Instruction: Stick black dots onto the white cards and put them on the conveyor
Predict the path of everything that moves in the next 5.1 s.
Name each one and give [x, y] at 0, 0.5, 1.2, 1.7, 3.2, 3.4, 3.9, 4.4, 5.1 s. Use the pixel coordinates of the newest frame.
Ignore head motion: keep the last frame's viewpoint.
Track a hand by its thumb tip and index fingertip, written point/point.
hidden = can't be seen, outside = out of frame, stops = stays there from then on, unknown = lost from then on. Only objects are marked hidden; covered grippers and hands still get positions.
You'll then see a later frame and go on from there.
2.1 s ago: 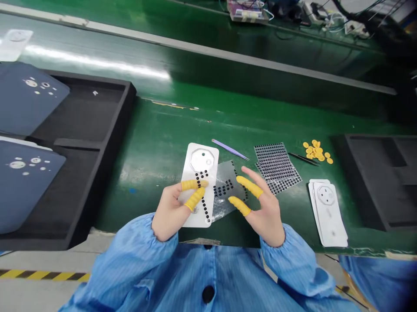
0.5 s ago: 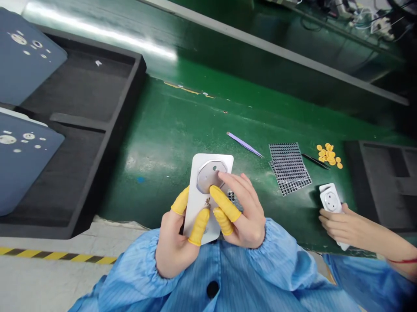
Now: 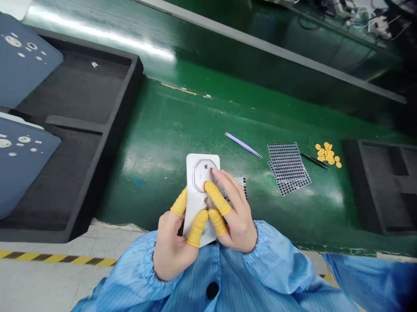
white card with round camera plate: [203, 199] [213, 204] [208, 209] [183, 181] [189, 174] [189, 175] [187, 178] [181, 178] [182, 195]
clear sheet with a few black dots: [240, 187] [240, 187] [240, 187] [240, 187] [240, 187] [240, 187] [240, 187] [240, 187] [228, 195]
purple tweezers: [243, 145] [243, 145] [243, 145] [243, 145] [208, 172] [207, 167] [230, 147] [233, 149] [233, 149]
left hand: [204, 216]/[189, 183] [212, 210]/[204, 183] [217, 205]/[213, 203] [187, 174]/[182, 155] [185, 188]/[184, 185] [185, 188]/[182, 189] [187, 188]/[187, 178] [185, 181]/[162, 146] [188, 188]/[185, 177]
right hand: [212, 213]/[206, 186] [235, 194]/[246, 169] [224, 205]/[233, 189] [240, 151]/[240, 142] [207, 180]/[203, 180] [216, 171]/[198, 167] [229, 156]/[215, 150] [196, 159]/[193, 147] [224, 195]/[218, 190]

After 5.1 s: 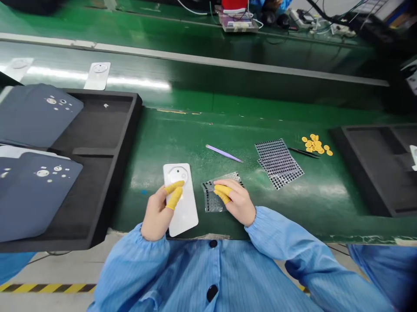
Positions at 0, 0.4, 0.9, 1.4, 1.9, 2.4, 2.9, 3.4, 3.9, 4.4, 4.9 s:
white card with round camera plate: [180, 198] [204, 199] [203, 199] [182, 201] [189, 206] [194, 210] [190, 207] [188, 203] [181, 191] stops
purple tweezers: [223, 153] [223, 153] [223, 153] [223, 153] [223, 153] [223, 153] [223, 153] [223, 153] [217, 154] [202, 175] [200, 173]
left hand: [184, 190]/[183, 184] [211, 192]/[212, 192] [207, 198]/[213, 192] [187, 197]/[174, 173] [197, 212]/[195, 189] [201, 212]/[201, 202] [198, 194]/[203, 188] [198, 181]/[201, 187] [183, 194]/[185, 186] stops
right hand: [219, 195]/[212, 191] [218, 194]/[211, 188] [212, 187]/[207, 186] [206, 186]/[196, 179] [202, 205]/[192, 194] [204, 206]/[191, 188] [211, 190]/[216, 166] [215, 173]/[211, 154] [216, 159]/[207, 150] [210, 178]/[192, 179] [208, 175]/[191, 177]

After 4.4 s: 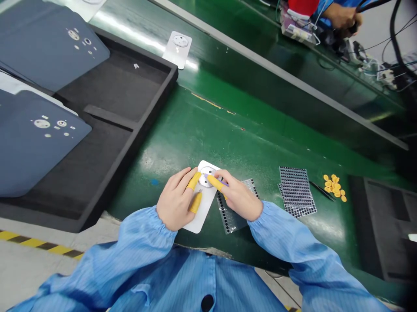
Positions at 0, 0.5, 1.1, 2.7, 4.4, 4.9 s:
white card with round camera plate: [201, 196] [200, 196] [202, 194] [199, 261] [339, 247] [339, 247]
white card with round camera plate: [177, 49] [177, 49] [177, 49] [177, 49] [239, 103] [224, 214]
clear sheet with a few black dots: [237, 208] [237, 208] [237, 208] hidden [249, 213] [249, 208]
purple tweezers: [220, 181] [220, 179] [241, 163] [245, 160] stops
right hand: [228, 188]/[209, 182] [227, 184]/[209, 180] [239, 168]/[228, 162] unknown

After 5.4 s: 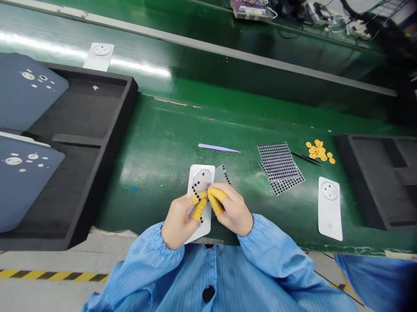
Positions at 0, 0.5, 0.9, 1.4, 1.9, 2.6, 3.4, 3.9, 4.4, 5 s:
white card with round camera plate: [199, 203] [192, 207] [184, 211] [185, 207] [190, 209] [183, 217] [181, 212] [175, 220] [179, 220] [291, 201]
clear sheet with a few black dots: [212, 189] [216, 180] [216, 180] [216, 180] [216, 180] [208, 187] [202, 186] [199, 173] stops
right hand: [213, 199]/[206, 194] [210, 195]/[205, 188] [207, 218]/[189, 207] [199, 220]/[189, 199] [208, 201]/[213, 175] [219, 198]/[212, 189] [212, 191]/[206, 189] [192, 206]/[175, 197] [195, 216]/[182, 200] [298, 187]/[315, 169]

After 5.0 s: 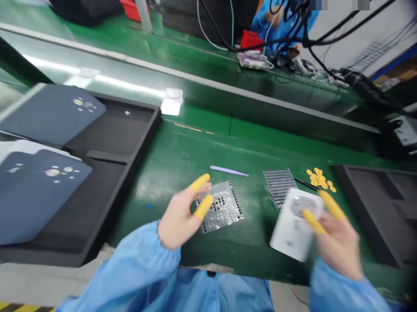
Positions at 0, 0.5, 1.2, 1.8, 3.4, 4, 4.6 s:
white card with round camera plate: [296, 224] [329, 235] stops
white card with round camera plate: [172, 101] [177, 94] [184, 152] [214, 213] hidden [209, 217] [206, 220]
clear sheet with a few black dots: [220, 206] [220, 206] [219, 191] [215, 199] [226, 191] [211, 201] [214, 204]
left hand: [209, 197]/[209, 178] [189, 93]/[185, 90] [183, 156]/[183, 153] [212, 222]/[216, 213] unknown
right hand: [301, 211]/[315, 194] [329, 221]/[334, 214] [228, 209]/[223, 198] [221, 217]/[212, 216] [215, 224]/[212, 200] [220, 222]/[214, 211] [214, 211]/[209, 210]

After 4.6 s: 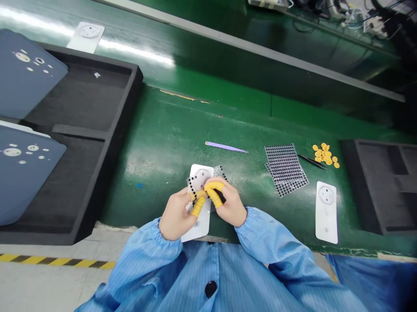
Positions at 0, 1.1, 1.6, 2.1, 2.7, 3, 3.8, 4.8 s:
white card with round camera plate: [198, 203] [206, 207] [214, 205] [320, 210] [324, 188] stops
clear sheet with a few black dots: [210, 184] [215, 185] [215, 185] [215, 185] [210, 179] [208, 180] [212, 174] [214, 177]
left hand: [201, 202]/[209, 197] [210, 220]/[201, 184] [219, 206]/[210, 180] unknown
right hand: [210, 191]/[204, 190] [207, 210]/[196, 191] [225, 191]/[238, 162] [339, 198]/[349, 191] [213, 192]/[207, 183] [213, 192]/[208, 181] [222, 189]/[213, 178] [221, 182]/[216, 178]

